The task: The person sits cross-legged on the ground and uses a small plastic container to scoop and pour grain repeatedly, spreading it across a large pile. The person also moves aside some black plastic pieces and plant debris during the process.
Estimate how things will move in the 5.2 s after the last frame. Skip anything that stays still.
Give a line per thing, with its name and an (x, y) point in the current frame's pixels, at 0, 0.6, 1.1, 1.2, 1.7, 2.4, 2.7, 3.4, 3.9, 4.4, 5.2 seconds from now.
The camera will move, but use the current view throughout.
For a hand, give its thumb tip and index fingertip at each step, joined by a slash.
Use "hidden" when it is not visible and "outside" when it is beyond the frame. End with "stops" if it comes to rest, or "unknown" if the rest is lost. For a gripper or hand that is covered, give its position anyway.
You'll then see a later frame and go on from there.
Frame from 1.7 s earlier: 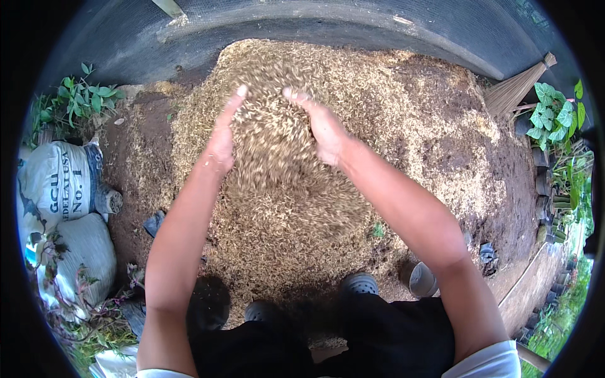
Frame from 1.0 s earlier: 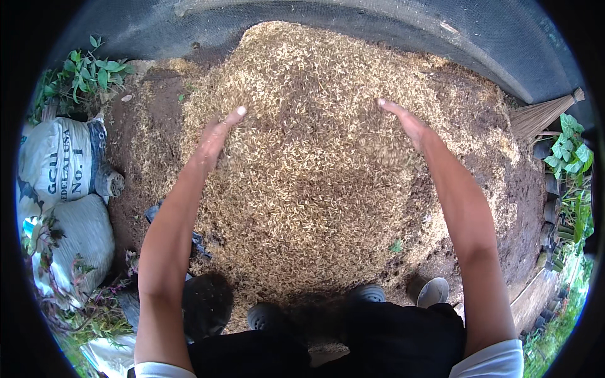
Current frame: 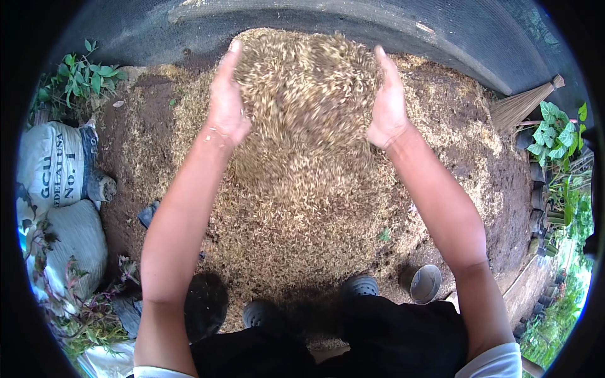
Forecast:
left hand: (240, 47)/(254, 56) (249, 176)/(215, 156) (243, 144)/(236, 153) (238, 140)/(237, 152) (184, 108)/(210, 109) (232, 195)/(205, 185) (232, 175)/(215, 184) (236, 117)/(232, 126) (206, 156)/(185, 148) (209, 159)/(199, 161) (248, 119)/(265, 106)
right hand: (378, 50)/(370, 70) (355, 161)/(371, 138) (361, 135)/(364, 145) (367, 128)/(359, 139) (402, 87)/(374, 93) (360, 186)/(374, 171) (356, 161)/(366, 172) (397, 102)/(376, 109) (386, 149)/(405, 128) (377, 157)/(389, 165) (360, 125)/(346, 119)

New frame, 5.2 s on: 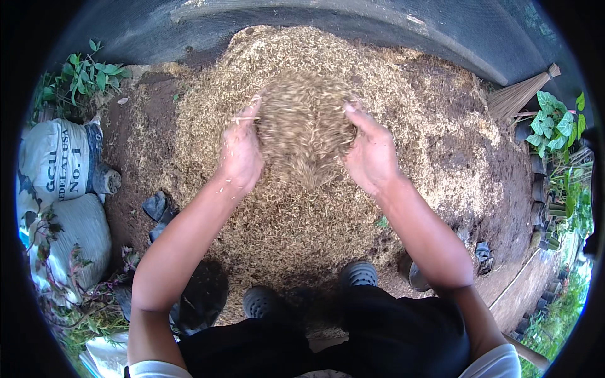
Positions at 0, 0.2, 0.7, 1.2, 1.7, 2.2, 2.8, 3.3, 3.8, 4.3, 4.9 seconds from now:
left hand: (246, 105)/(262, 95) (246, 114)/(245, 103) (242, 158)/(228, 165) (241, 139)/(242, 145) (235, 168)/(213, 161) (234, 163)/(238, 174) (222, 142)/(237, 160) (232, 132)/(229, 128) (246, 187)/(213, 181) (245, 164)/(242, 176) (221, 106)/(236, 111)
right hand: (349, 106)/(339, 105) (362, 115)/(362, 108) (346, 175)/(352, 179) (346, 131)/(346, 139) (356, 172)/(386, 151) (342, 167)/(358, 178) (357, 119)/(351, 137) (343, 127)/(343, 108) (353, 192)/(382, 175) (346, 169)/(365, 175) (339, 102)/(347, 99)

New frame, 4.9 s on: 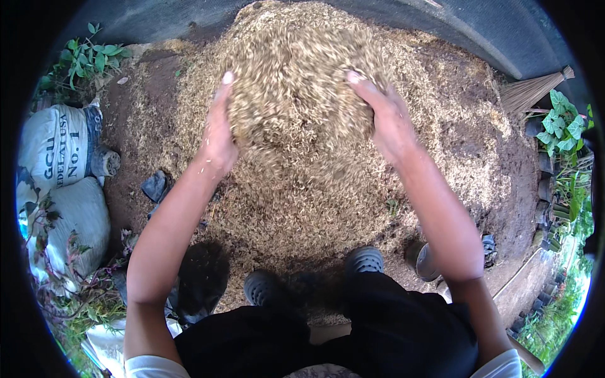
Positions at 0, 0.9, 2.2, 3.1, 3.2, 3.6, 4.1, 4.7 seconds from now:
small grey plastic pot: (423, 262) (423, 262) hidden (507, 257) (511, 231) (375, 222) (374, 226) (332, 248)
left hand: (225, 76)/(241, 84) (249, 179)/(266, 178) (302, 246)/(299, 213) (293, 226)/(287, 200) (268, 243)/(260, 209) (177, 297)/(162, 267) (189, 275)/(175, 269) (182, 286)/(178, 289)
right hand: (355, 75)/(361, 75) (333, 186)/(335, 184) (421, 243)/(443, 220) (479, 241)/(522, 143) (467, 224)/(504, 109) (344, 236)/(357, 183) (376, 221)/(399, 194) (317, 240)/(354, 233)

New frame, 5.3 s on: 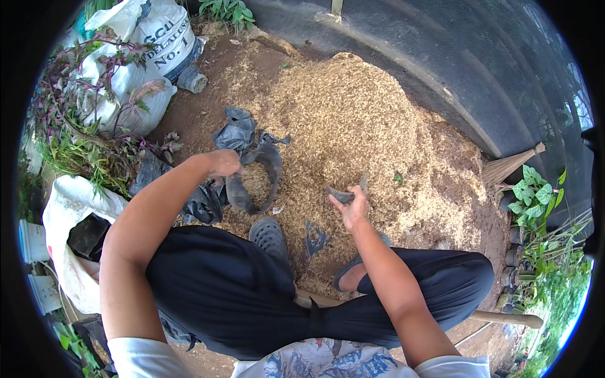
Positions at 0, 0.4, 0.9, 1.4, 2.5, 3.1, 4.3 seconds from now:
small grey plastic pot: (348, 189) (381, 177) (389, 193) (388, 195) (374, 196) (374, 192) (381, 170)
black plastic planting bag: (253, 180) (289, 192) (341, 211) (336, 213) (327, 219) (326, 220) (339, 219)
left hand: (239, 177)/(234, 172) (284, 173)/(285, 164) (334, 192)/(316, 186) (331, 203)/(315, 187) (327, 199)/(316, 188) (330, 195)/(325, 185) (325, 173)/(317, 143)
right hand: (351, 187)/(356, 182) (387, 176)/(388, 171) (397, 190)/(395, 183) (387, 198)/(401, 180) (365, 218)/(380, 183) (368, 219)/(380, 182) (369, 179)/(394, 168)

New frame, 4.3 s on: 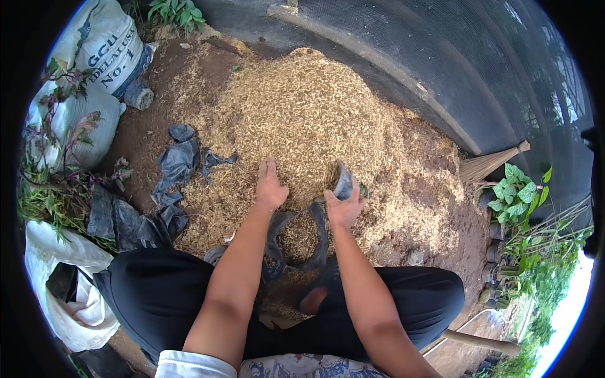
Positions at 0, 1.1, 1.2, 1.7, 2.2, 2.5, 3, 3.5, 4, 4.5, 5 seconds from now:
small grey plastic pot: (341, 181) (370, 213) (358, 213) (362, 211) (367, 215) (351, 216) (341, 220) (332, 225) stops
black plastic planting bag: (296, 238) (297, 242) (298, 248) (297, 261) (296, 283) stops
left hand: (279, 188)/(268, 155) (305, 220)/(294, 200) (306, 228)/(298, 206) (307, 226)/(306, 224) (278, 194)/(273, 191) (262, 177)/(243, 166) (324, 206)/(320, 202) (309, 204)/(293, 183) (320, 205)/(313, 191) (274, 171)/(270, 168) (288, 197)/(275, 173)
right hand: (328, 193)/(357, 178) (364, 221)/(384, 195) (359, 222)/(380, 195) (366, 221)/(382, 201) (368, 223)/(385, 200) (356, 226)/(372, 199) (349, 229)/(365, 202) (339, 232)/(357, 203) (332, 233)/(350, 207) (335, 234)/(356, 206) (323, 247)/(339, 209)

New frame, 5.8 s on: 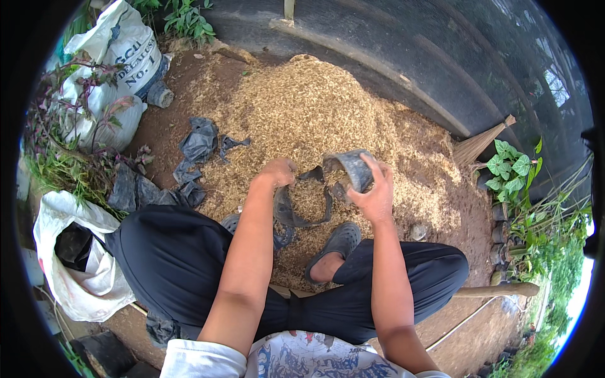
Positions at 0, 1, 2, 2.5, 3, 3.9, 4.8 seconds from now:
small grey plastic pot: (348, 172) (367, 204) stops
black plastic planting bag: (302, 200) (314, 206) (314, 191) (313, 181) (313, 181) (304, 180) (317, 206)
left hand: (291, 186)/(293, 169) (268, 208)/(263, 211) (312, 205)/(305, 187) (314, 212)/(309, 197) (309, 216)/(293, 199) (306, 205)/(286, 201) (293, 213)/(282, 200)
right hand: (352, 187)/(365, 157) (330, 195)/(334, 191) (320, 203)/(324, 189) (311, 210)/(316, 196) (325, 192)/(323, 179) (309, 199)/(302, 191) (333, 219)/(340, 202)

